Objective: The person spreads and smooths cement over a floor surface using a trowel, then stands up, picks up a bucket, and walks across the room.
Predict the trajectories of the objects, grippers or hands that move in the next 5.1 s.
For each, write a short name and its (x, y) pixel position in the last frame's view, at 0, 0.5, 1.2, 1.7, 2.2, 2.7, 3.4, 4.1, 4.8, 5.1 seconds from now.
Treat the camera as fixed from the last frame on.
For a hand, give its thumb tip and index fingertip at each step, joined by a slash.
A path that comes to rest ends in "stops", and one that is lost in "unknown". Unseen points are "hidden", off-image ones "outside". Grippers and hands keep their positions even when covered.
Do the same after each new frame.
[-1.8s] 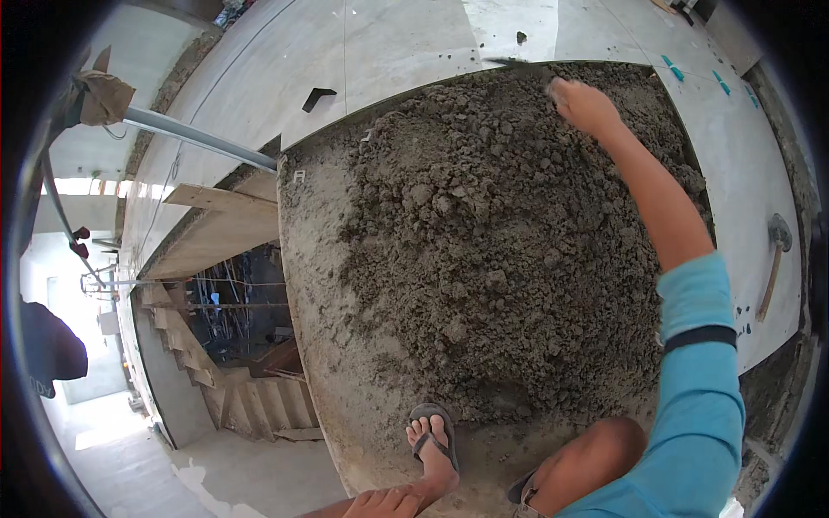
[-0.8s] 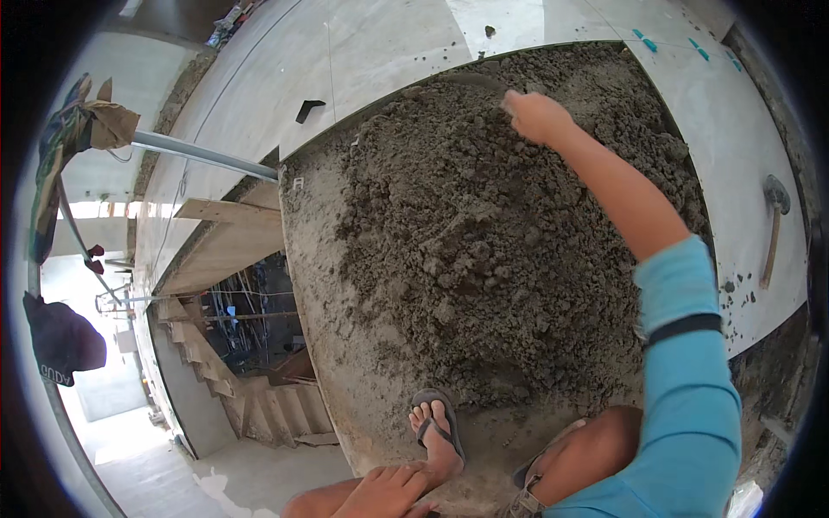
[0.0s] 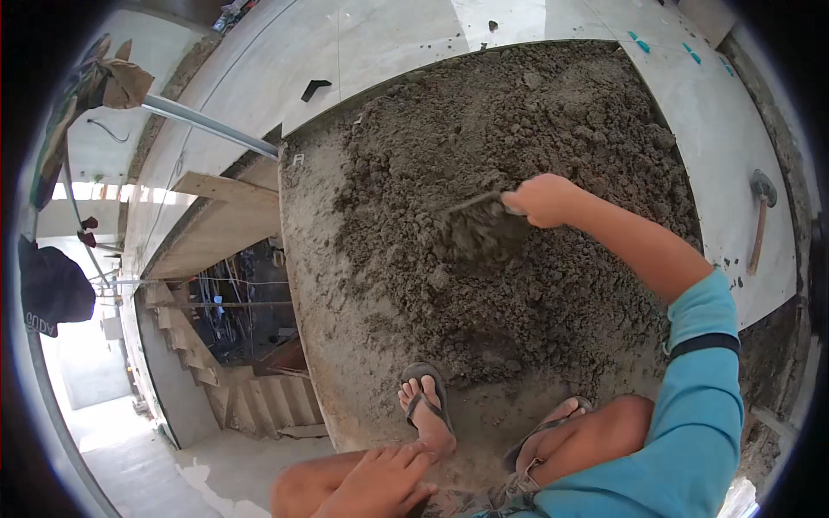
metal trowel with wooden handle: (479, 203) (470, 236) (439, 111) (557, 78) (441, 167) (436, 159) (512, 183) (522, 303) (683, 218) (671, 231)
left hand: (439, 493)/(432, 462) (431, 482)/(419, 452) (426, 491)/(427, 458) (422, 487)/(421, 453) (428, 489)/(430, 454) (443, 498)/(435, 466) (440, 494)/(435, 461) (433, 490)/(431, 457) (435, 462)/(441, 429) (436, 463)/(439, 428)
right hand: (535, 211)/(527, 207) (518, 238)/(526, 225) (444, 134)/(452, 134) (565, 102)/(569, 104) (451, 198)/(466, 194) (436, 187)/(453, 197) (538, 191)/(557, 191) (549, 314)/(567, 307) (690, 253)/(697, 261) (675, 280)/(680, 286)

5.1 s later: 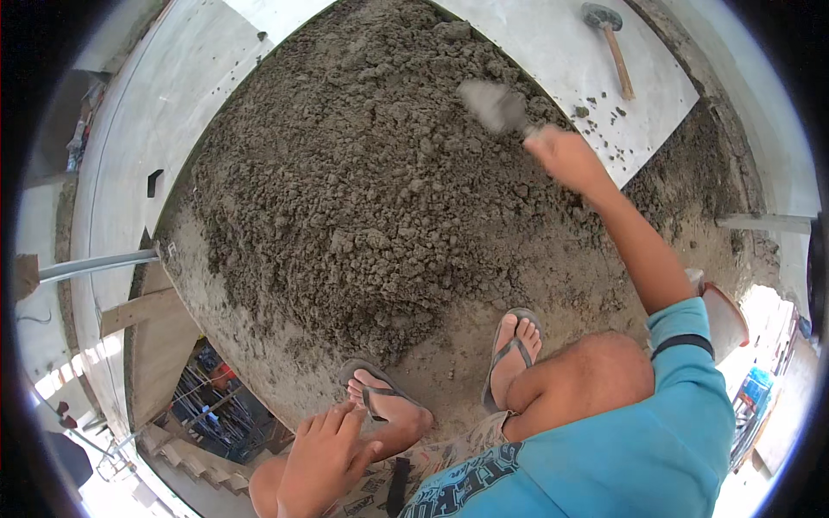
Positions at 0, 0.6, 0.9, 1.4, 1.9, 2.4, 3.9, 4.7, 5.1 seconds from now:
metal trowel with wooden handle: (497, 107) (494, 87) (469, 38) (458, 51) (465, 42) (456, 40) (308, 125) (357, 85) (366, 69)
left hand: (377, 449)/(361, 416) (371, 449)/(356, 413) (368, 450)/(350, 417) (361, 442)/(350, 412) (369, 445)/(357, 418) (366, 444)/(352, 415) (364, 424)/(351, 403) (347, 424)/(340, 406) (358, 433)/(345, 407)
right hand: (528, 148)/(543, 151) (508, 135)/(512, 122) (489, 65)/(490, 59) (482, 81)/(485, 77) (481, 68)/(487, 61) (473, 68)/(480, 64) (338, 142)/(351, 141) (370, 84)/(407, 89) (389, 67)/(417, 74)

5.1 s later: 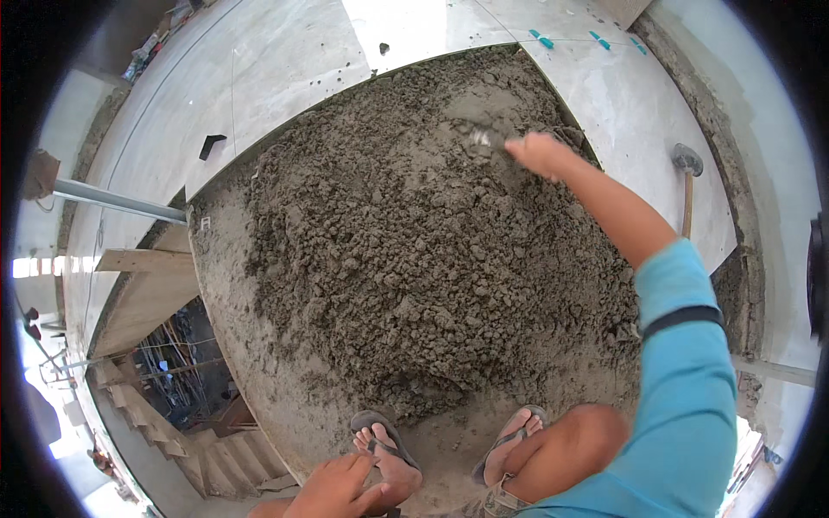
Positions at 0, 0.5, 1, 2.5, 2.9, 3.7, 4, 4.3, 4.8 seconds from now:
metal trowel with wooden handle: (483, 136) (506, 131) (497, 146) (490, 131) (482, 117) (510, 218) (473, 275) (549, 232) (564, 316)
left hand: (390, 490)/(377, 462) (382, 496)/(368, 470) (379, 500)/(363, 475) (346, 496)/(336, 471) (363, 501)/(351, 481) outside/(406, 484) outside/(404, 487) outside/(374, 506) (352, 507)/(349, 473)
right hand: (507, 146)/(527, 161) (533, 150)/(554, 155) (510, 160)/(526, 170) (506, 165)/(513, 164) (494, 157)/(495, 143) (534, 273)/(537, 246) (509, 308)/(511, 287) (568, 278)/(576, 263) (607, 327)/(601, 322)

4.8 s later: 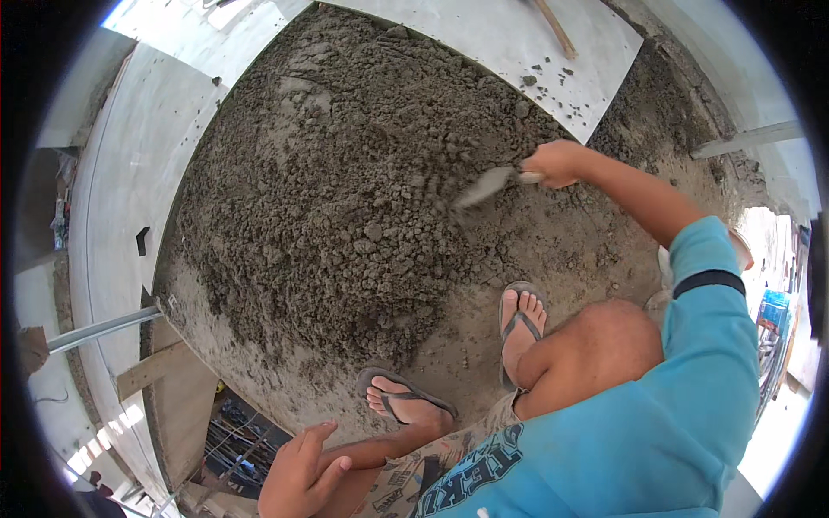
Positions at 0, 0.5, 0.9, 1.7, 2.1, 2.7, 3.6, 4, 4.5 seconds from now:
metal trowel with wooden handle: (492, 184) (394, 114) (413, 92) (392, 182) (322, 91) (345, 64) (266, 147) (284, 80) (218, 189)
left hand: (350, 464)/(331, 428) (357, 468)/(337, 433) (357, 475)/(333, 439) (348, 472)/(331, 448) (380, 505)/(368, 493) (340, 475)/(331, 458) (337, 477)/(330, 463) (353, 491)/(342, 474) (345, 485)/(334, 467)
right hand: (542, 171)/(534, 169) (433, 129)/(430, 126) (436, 102)/(436, 96) (448, 147)/(440, 145) (366, 105)/(373, 104) (376, 88)/(375, 85) (313, 134)/(308, 125) (303, 106)/(310, 105) (248, 196)/(254, 195)

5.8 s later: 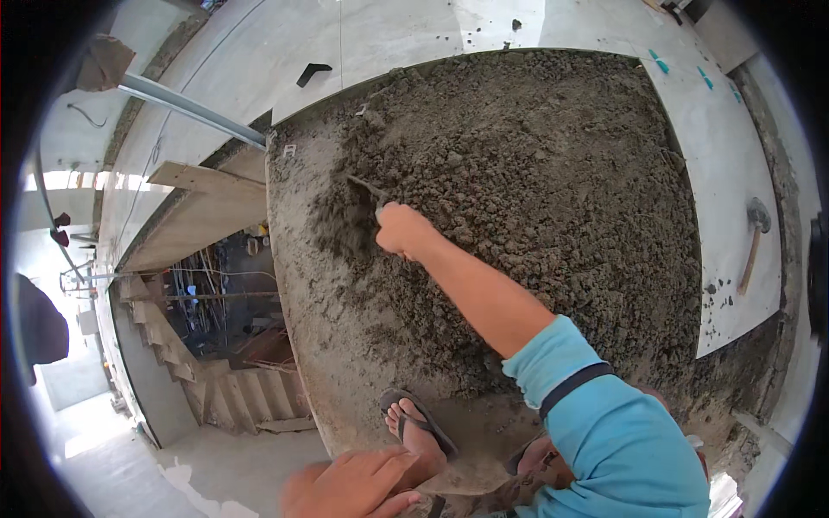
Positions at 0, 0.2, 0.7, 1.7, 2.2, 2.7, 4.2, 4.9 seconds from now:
metal trowel with wooden handle: (370, 192) (527, 114) (420, 173) (619, 268) (517, 304) (426, 289) (432, 230) (469, 190)
left hand: (412, 499)/(405, 462) (451, 502)/(451, 454) (460, 516)/(473, 491) outside outside outside outside outside
right hand: (392, 242)/(393, 236) (502, 171)/(507, 167) (427, 227)/(431, 224) (579, 311)/(589, 305) (489, 347)/(508, 337) (433, 335)/(447, 322) (451, 285)/(461, 263) (479, 245)/(485, 229)

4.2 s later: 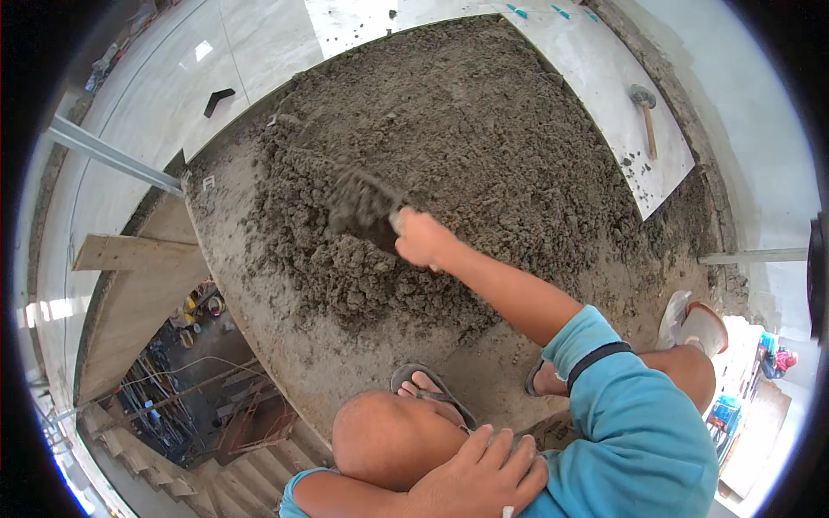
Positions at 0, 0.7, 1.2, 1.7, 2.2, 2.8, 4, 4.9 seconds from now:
metal trowel with wooden handle: (376, 197) (396, 152) (494, 83) (373, 197) (564, 116) (548, 88) (552, 184) (593, 168)
left hand: (524, 504)/(538, 461) (526, 485)/(532, 438) (524, 483)/(519, 431) (513, 482)/(518, 435) (468, 477)/(486, 428) (494, 423)/(498, 376) (471, 415)/(463, 373) (466, 437)/(454, 394)
right hand: (411, 237)/(411, 218) (421, 194)/(420, 182) (489, 110)/(502, 104) (429, 227)/(419, 208) (556, 136)/(564, 140) (557, 117)/(561, 116) (581, 221)/(580, 224) (595, 195)/(600, 198)

